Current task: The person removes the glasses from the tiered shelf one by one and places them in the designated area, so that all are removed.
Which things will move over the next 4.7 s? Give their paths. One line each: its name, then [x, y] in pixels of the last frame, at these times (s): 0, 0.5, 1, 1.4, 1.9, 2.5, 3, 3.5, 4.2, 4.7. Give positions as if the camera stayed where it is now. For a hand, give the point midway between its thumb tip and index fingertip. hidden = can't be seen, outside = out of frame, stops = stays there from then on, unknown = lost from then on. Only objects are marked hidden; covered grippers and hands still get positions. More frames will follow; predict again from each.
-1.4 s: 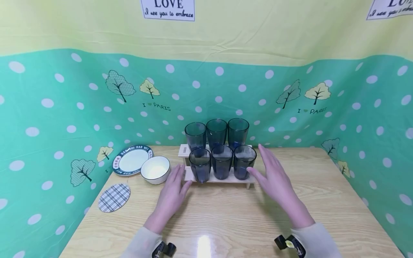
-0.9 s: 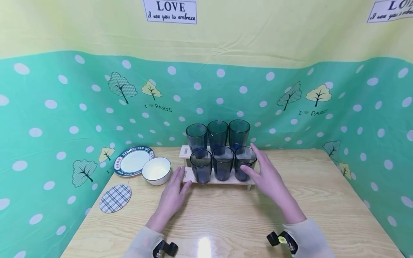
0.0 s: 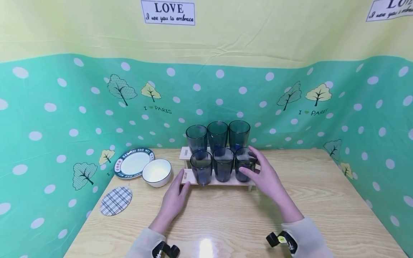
dark translucent glass: [245, 165] [245, 165] [248, 165] [257, 162] [271, 158] [271, 157] [267, 158] stops
right hand: [244, 157] [244, 158] [246, 157] [256, 153] [270, 148] [273, 148] [268, 150] stops

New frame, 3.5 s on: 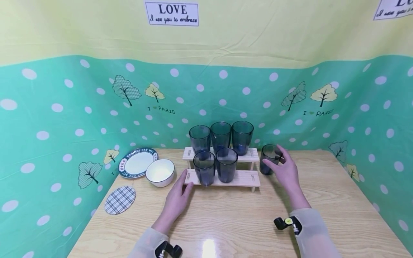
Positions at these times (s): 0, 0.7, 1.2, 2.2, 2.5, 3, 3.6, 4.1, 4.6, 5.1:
right hand: [271, 151] [270, 151] [270, 152] [274, 148] [274, 143] [255, 142] [227, 155] [224, 159] stops

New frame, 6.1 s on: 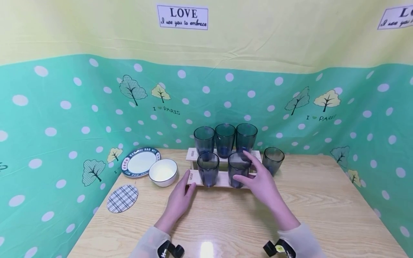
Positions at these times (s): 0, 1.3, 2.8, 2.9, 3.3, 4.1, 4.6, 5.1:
dark translucent glass: [239, 170] [282, 166] [297, 166] [296, 166] [293, 165] stops
right hand: [237, 164] [281, 158] [300, 158] [299, 158] [295, 158] [297, 157] [297, 152] [293, 147]

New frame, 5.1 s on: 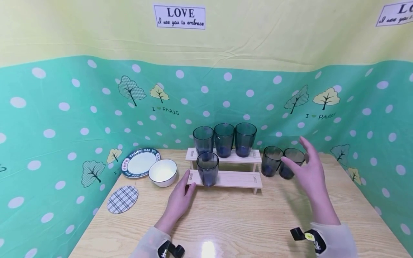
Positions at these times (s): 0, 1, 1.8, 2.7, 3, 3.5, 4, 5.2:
dark translucent glass: [208, 169] [208, 169] [208, 169] [208, 170] [208, 170] [208, 170] [209, 170] [240, 170]
right hand: [293, 146] [262, 141] [214, 154] [205, 163] [205, 163] [205, 164] [205, 164] [237, 163]

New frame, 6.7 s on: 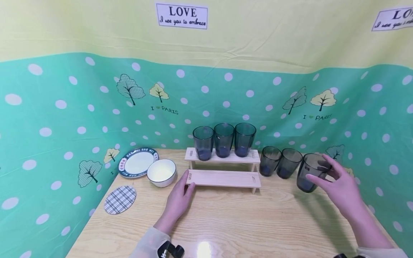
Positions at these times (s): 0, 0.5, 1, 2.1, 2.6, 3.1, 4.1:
right hand: [315, 163] [324, 163] [322, 162] [313, 158] [313, 158] [316, 153] [285, 138]

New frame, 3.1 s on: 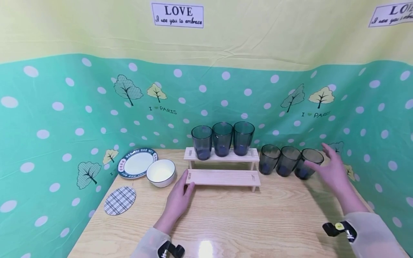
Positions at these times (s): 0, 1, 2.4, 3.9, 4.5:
right hand: [315, 151] [284, 136] [245, 130] [243, 130] [245, 133]

